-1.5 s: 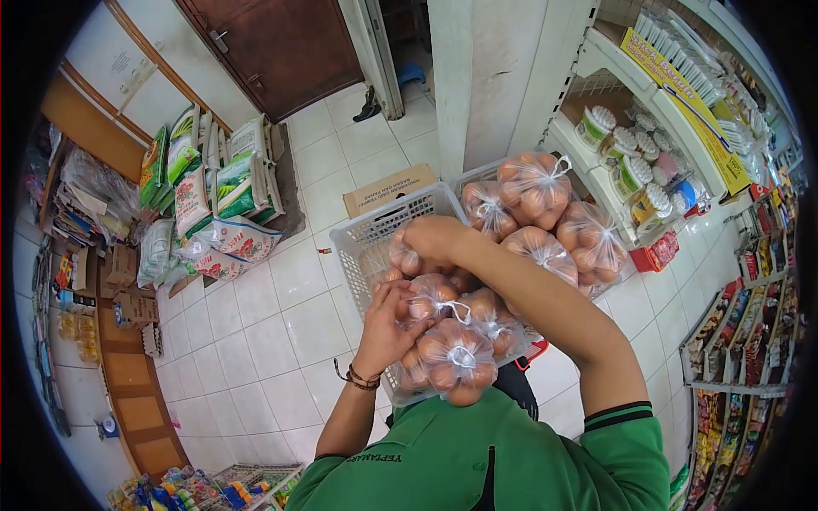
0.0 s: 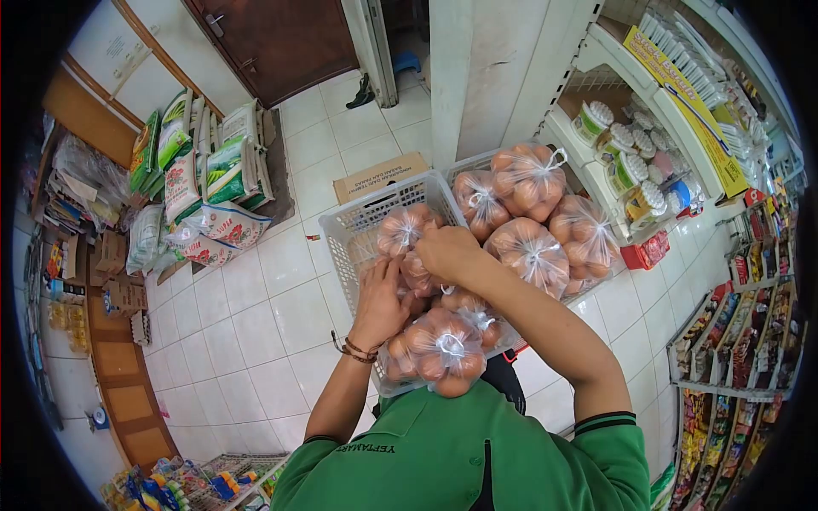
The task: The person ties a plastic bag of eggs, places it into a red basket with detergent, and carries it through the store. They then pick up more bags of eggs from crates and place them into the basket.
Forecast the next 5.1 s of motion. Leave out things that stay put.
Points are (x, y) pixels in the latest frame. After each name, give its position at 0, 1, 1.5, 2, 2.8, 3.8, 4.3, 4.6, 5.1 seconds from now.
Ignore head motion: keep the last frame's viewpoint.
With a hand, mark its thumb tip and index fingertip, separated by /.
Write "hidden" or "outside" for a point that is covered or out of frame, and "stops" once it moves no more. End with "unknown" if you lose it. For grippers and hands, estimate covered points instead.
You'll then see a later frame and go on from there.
knotted clear bag of eggs: (445, 351) (416, 315) (401, 304) (408, 302) hidden (400, 306) stops
knotted clear bag of eggs: hidden hidden hidden hidden (478, 336) (500, 377) (543, 429) (360, 273) (346, 236)
left hand: (411, 291)/(405, 254) (378, 307)/(384, 306) (395, 309)/(396, 311) (407, 327)/(394, 297) (278, 424)/(250, 418) (446, 437)/(437, 424) (465, 451)/(450, 395) (313, 278)/(304, 255) (333, 248)/(319, 225)
right hand: (434, 262)/(433, 254) (473, 287)/(465, 272) (451, 316)/(448, 298) (616, 323)/(614, 320) (474, 340)/(475, 346) (506, 387)/(503, 388) (603, 429)/(602, 434) (425, 241)/(431, 259) (360, 215)/(354, 229)

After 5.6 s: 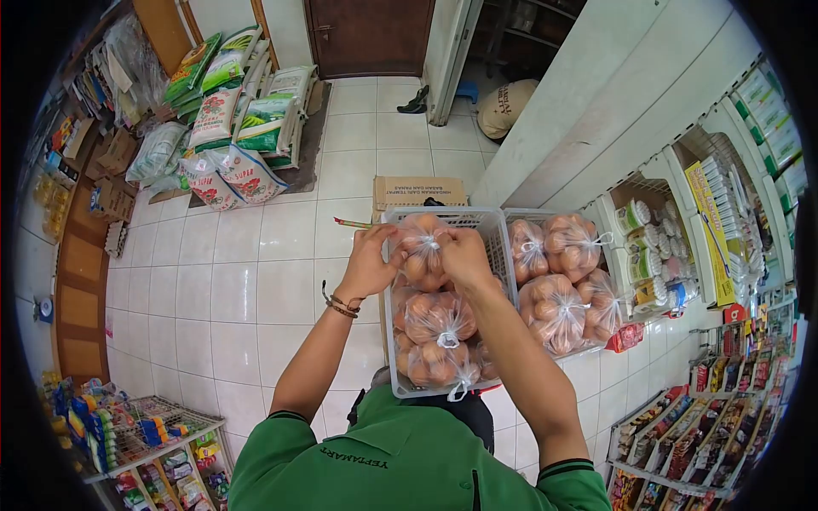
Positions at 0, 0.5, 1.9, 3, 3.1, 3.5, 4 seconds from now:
knotted clear bag of eggs: (421, 250) (420, 249) (419, 256) (432, 246) (437, 245) stops
left hand: (402, 255)/(395, 229) (417, 268)/(403, 232) (406, 252)/(407, 230) (431, 235)/(425, 234) (438, 231)/(433, 230) (442, 234)/(438, 233) (441, 226)/(439, 224)
right hand: (439, 229)/(433, 238) (434, 225)/(440, 233) (417, 232)/(420, 236) (443, 236)/(448, 217) (448, 237)/(451, 219) (451, 241)/(450, 219) (441, 262)/(461, 236)

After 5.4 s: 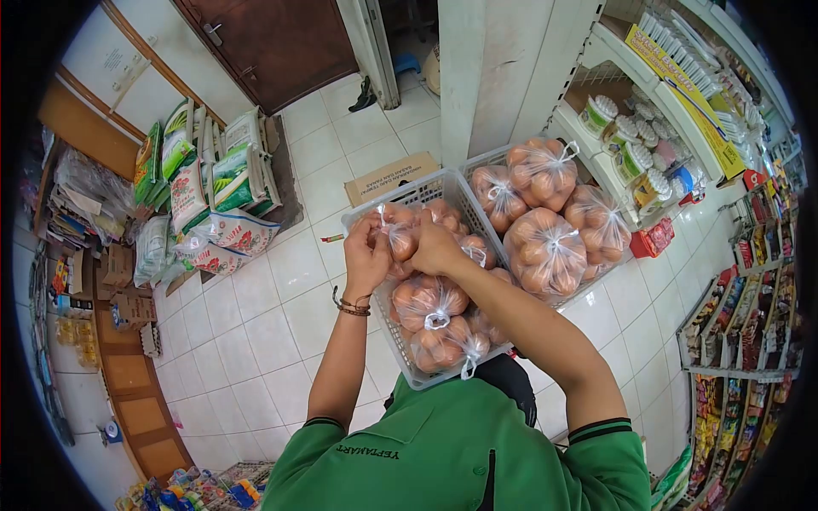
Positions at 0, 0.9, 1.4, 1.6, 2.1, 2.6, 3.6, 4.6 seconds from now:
knotted clear bag of eggs: hidden hidden (520, 317) (520, 317) (517, 315) (524, 314) (547, 309) (436, 209)
left hand: (383, 231)/(382, 224) (409, 254)/(383, 219) (560, 445)/(572, 419) (502, 423)/(499, 413) (402, 462)/(397, 463) (445, 450)/(438, 449) (524, 382)/(490, 296) (411, 246)/(394, 206)
right hand: (406, 269)/(427, 216) (570, 277)/(576, 260) (550, 365)/(547, 367) (521, 357)/(520, 359) (519, 320)/(520, 320) (522, 321)/(522, 315) (587, 339)/(594, 273) (434, 177)/(434, 177)

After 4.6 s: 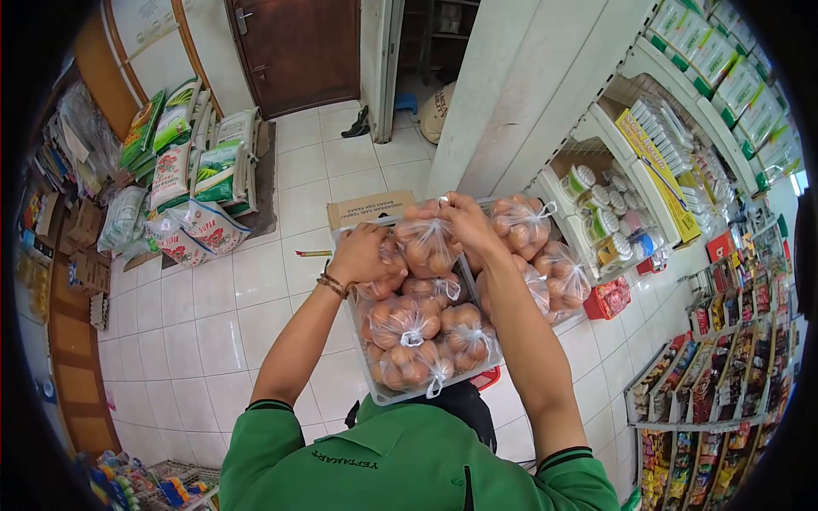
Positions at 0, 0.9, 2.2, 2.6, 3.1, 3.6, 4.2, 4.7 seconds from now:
left hand: (396, 270)/(386, 231) (395, 273)/(393, 243) (357, 256)/(357, 254) (363, 258)/(364, 257) (365, 255)/(366, 253) (365, 251)/(365, 249) (369, 262)/(370, 259) (360, 250)/(362, 248)
right hand: (434, 210)/(433, 210) (434, 214)/(432, 218) (441, 232)/(452, 212) (441, 227)/(443, 207) (439, 219)/(431, 198) (433, 223)/(426, 206) (438, 230)/(447, 222) (437, 229)/(448, 228)

